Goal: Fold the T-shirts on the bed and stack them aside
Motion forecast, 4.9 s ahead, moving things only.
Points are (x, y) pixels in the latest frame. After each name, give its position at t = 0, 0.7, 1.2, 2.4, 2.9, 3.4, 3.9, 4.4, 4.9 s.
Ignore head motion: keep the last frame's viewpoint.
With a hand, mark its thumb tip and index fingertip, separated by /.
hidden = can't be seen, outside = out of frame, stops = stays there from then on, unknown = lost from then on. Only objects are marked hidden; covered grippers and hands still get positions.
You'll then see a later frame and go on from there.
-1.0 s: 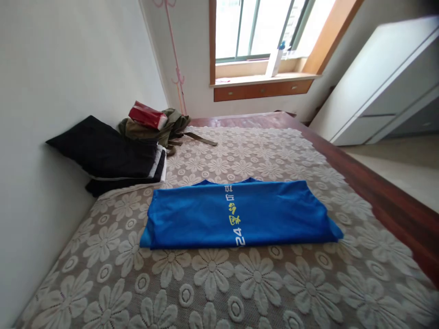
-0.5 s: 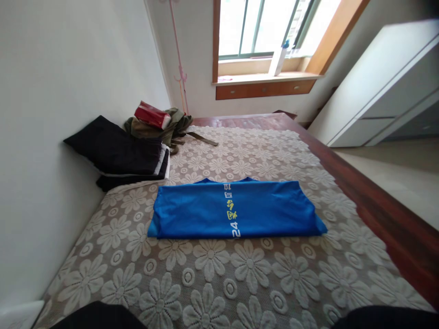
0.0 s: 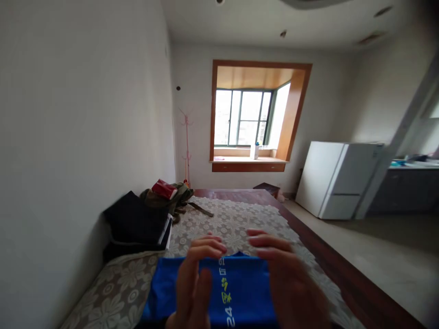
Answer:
blue T-shirt with printed lettering: (230, 291) (222, 284) (223, 280) (223, 282) (227, 285) (226, 285) (226, 284) (232, 283) (237, 284)
right hand: (268, 281)/(246, 258) (222, 298)/(219, 268) (249, 282)/(249, 260) (262, 280)/(262, 260) (292, 297)/(294, 293) outside/(304, 314) (308, 319)/(303, 314) (180, 290)/(183, 284) (157, 270)/(160, 261)

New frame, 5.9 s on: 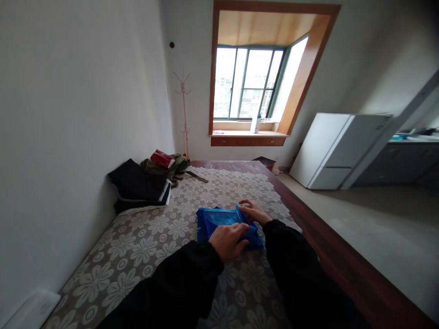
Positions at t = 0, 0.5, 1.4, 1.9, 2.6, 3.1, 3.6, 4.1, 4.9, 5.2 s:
blue T-shirt with printed lettering: (226, 222) (229, 231) stops
left hand: (245, 241)/(248, 232) (204, 237)/(207, 236) (204, 243)/(214, 237) (204, 242)/(214, 236) (210, 246)/(216, 232) (215, 254)/(214, 230) (214, 253)/(218, 234) stops
right hand: (239, 209)/(238, 204) (250, 217)/(247, 209) (235, 222)/(235, 216) (240, 225)/(234, 217) (236, 233)/(230, 220) (240, 224)/(244, 211) (238, 225)/(244, 212) (244, 231)/(250, 223) (244, 232)/(239, 214) (245, 228)/(241, 214)

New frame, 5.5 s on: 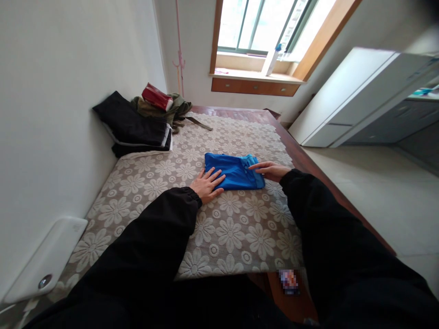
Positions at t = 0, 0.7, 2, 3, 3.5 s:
blue T-shirt with printed lettering: (235, 172) (233, 171) (282, 167) stops
right hand: (254, 173)/(249, 170) (249, 174)/(242, 163) (297, 167)/(293, 157) (261, 162)/(263, 153) (248, 162)/(249, 152)

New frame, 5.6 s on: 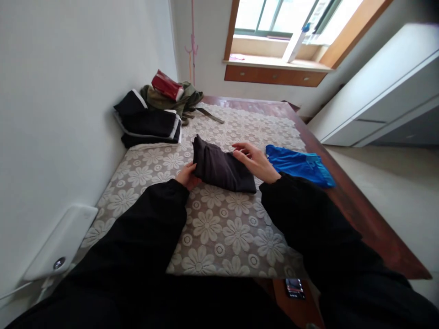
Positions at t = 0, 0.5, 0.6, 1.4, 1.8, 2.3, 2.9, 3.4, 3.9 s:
black T-shirt with PAWS logo: (221, 168) (225, 124) (224, 133) (222, 150) (225, 152) (229, 147) (230, 146) (236, 164) (227, 174)
left hand: (202, 162)/(205, 162) (212, 134)/(213, 128) (199, 133)/(203, 128) (177, 139)/(172, 141) (176, 145)/(174, 137) (186, 130)/(190, 124) (189, 129)/(189, 130) (170, 178)/(171, 181) (182, 136)/(179, 132)
right hand: (232, 156)/(230, 149) (226, 141)/(225, 126) (236, 143)/(235, 134) (263, 150)/(267, 146) (271, 149)/(275, 142) (270, 142)/(271, 133) (275, 139)/(273, 139) (303, 195)/(299, 198) (274, 147)/(275, 147)

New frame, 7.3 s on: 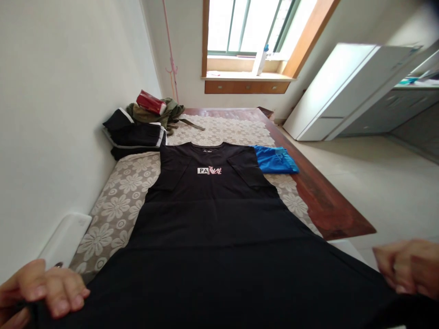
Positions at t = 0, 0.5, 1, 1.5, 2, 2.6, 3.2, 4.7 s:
black T-shirt with PAWS logo: hidden hidden (213, 203) (210, 202) (211, 200) (209, 196) (210, 189) (207, 172)

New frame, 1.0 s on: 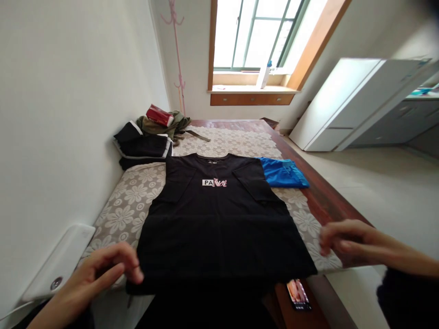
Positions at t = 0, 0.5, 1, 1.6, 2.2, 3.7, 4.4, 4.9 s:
black T-shirt with PAWS logo: (218, 217) (215, 215) (216, 212) (213, 208) (214, 200) (212, 183) (214, 192) (213, 204)

